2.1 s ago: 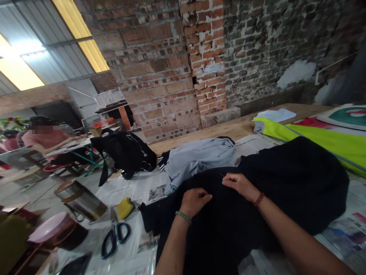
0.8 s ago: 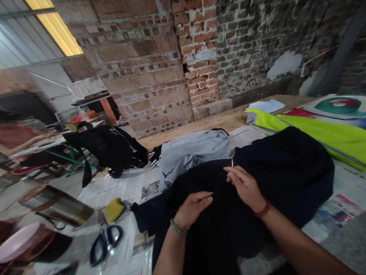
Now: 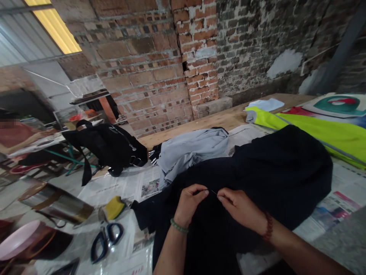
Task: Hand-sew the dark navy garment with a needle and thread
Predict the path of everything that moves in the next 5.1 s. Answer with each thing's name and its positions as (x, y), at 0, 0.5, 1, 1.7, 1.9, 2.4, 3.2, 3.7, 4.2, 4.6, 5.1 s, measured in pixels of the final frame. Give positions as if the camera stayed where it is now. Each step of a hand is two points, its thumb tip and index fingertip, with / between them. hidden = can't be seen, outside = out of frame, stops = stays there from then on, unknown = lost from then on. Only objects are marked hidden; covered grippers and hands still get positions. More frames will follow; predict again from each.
sewing needle with thread: (214, 192) (212, 193) (214, 190) (214, 188) (214, 189) (212, 189) (201, 179) (204, 146) (212, 116) (214, 106) (200, 186)
dark navy garment: (236, 189) (236, 188) (237, 194) (237, 194) (237, 192) (238, 193) (240, 200) stops
left hand: (209, 192)/(208, 191) (210, 193)/(212, 193) (209, 192)/(210, 190) (208, 191)/(211, 189) (210, 192)/(213, 190) (211, 193)/(212, 191) (202, 206)/(201, 206) (199, 203)/(198, 202) (199, 202)/(198, 203) (199, 202)/(198, 203) (201, 203)/(201, 200)
right hand: (220, 197)/(219, 203) (216, 194)/(214, 200) (224, 176)/(220, 178) (217, 192)/(215, 178) (217, 191)/(214, 186) (213, 186)/(213, 189) (200, 171)/(203, 174) (204, 143)/(205, 142) (213, 111)/(214, 112) (217, 105)/(216, 104) (204, 185)/(200, 190)

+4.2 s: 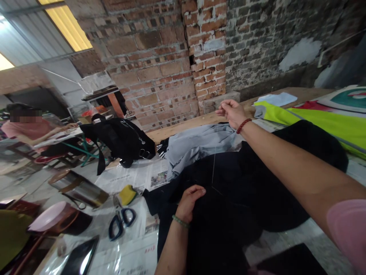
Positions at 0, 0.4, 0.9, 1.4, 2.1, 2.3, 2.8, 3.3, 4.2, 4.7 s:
sewing needle with thread: (220, 109) (222, 99) (207, 176) (209, 187) (207, 188) (208, 191) (208, 190) (207, 190) (219, 144) (209, 127)
right hand: (221, 104)/(222, 104) (225, 97)/(224, 97) (210, 176)/(206, 180) (213, 182)/(209, 189) (210, 183)/(198, 182) (212, 174)/(202, 172) (211, 190)/(209, 190) (212, 194)/(210, 197) (222, 141)/(221, 139) (215, 122)/(217, 121)

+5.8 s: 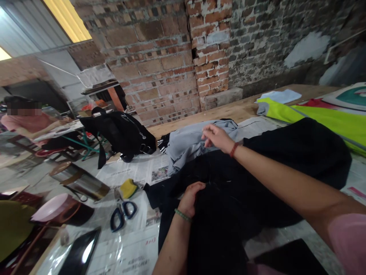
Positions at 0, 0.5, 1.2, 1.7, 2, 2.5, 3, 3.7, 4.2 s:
sewing needle with thread: (203, 134) (211, 187) (211, 188) (213, 186) (212, 184) (213, 182) (211, 182) (208, 161) (207, 132)
left hand: (206, 187)/(206, 186) (206, 187)/(205, 187) (208, 188)/(208, 187) (207, 188)/(211, 187) (209, 189)/(215, 188) (208, 187)/(213, 185) (210, 188)/(212, 185) (208, 187)/(208, 189) (207, 187)/(206, 188)
right hand: (205, 132)/(204, 132) (217, 191)/(214, 194) (215, 191)/(214, 196) (220, 186)/(216, 185) (214, 168)/(206, 161) (219, 178)/(215, 174) (212, 177)/(214, 181) (208, 157)/(208, 158) (206, 134)/(207, 134)

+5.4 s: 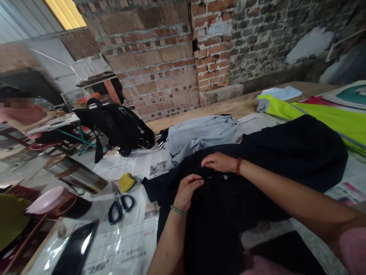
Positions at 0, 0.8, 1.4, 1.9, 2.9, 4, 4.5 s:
sewing needle with thread: (202, 167) (205, 177) (204, 178) (202, 181) (205, 157) (203, 112) (207, 102)
right hand: (206, 165)/(202, 168) (209, 175)/(204, 180) (207, 178)/(199, 174) (204, 185)/(202, 182) (205, 155)/(204, 156) (202, 112)/(202, 111) (208, 103)/(206, 102)

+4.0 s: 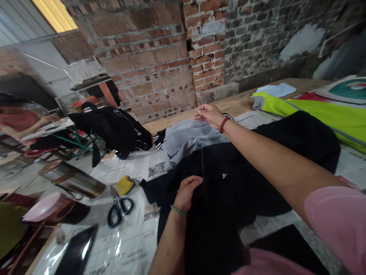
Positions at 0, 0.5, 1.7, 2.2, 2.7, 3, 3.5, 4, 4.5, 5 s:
sewing needle with thread: (198, 112) (202, 102) (217, 166) (253, 158) (231, 177) (209, 181) (208, 179) (207, 179) (206, 173) (204, 175)
right hand: (198, 112)/(198, 111) (203, 103)/(202, 102) (220, 174)/(217, 174) (291, 150)/(291, 139) (227, 189)/(223, 192) (214, 184)/(212, 189) (213, 182)/(211, 187) (211, 180)/(207, 181) (206, 163)/(202, 161) (207, 177)/(204, 175)

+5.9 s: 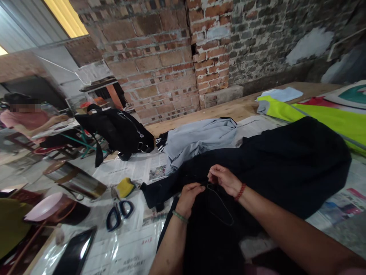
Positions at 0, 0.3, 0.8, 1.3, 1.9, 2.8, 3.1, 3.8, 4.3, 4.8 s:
sewing needle with thread: (209, 176) (212, 165) (213, 134) (215, 120) (198, 165) (199, 182) (200, 181) (201, 185) (197, 182) (196, 186)
dark navy garment: (247, 183) (247, 184) (246, 187) (246, 188) stops
left hand: (206, 187)/(205, 191) (202, 187)/(201, 188) (201, 188)/(199, 186) (200, 189)/(199, 186) (200, 188)/(198, 188) (198, 187)/(198, 186) (199, 187)/(199, 187) (200, 185)/(201, 185) (196, 184)/(197, 185) (197, 188)/(198, 188)
right hand: (210, 169)/(213, 172) (213, 161)/(213, 162) (212, 136)/(212, 135) (215, 119)/(216, 119) (202, 164)/(199, 166) (204, 178)/(199, 184) (200, 176)/(193, 174) (198, 179)/(191, 175) (204, 180)/(197, 179) (198, 187)/(196, 188)

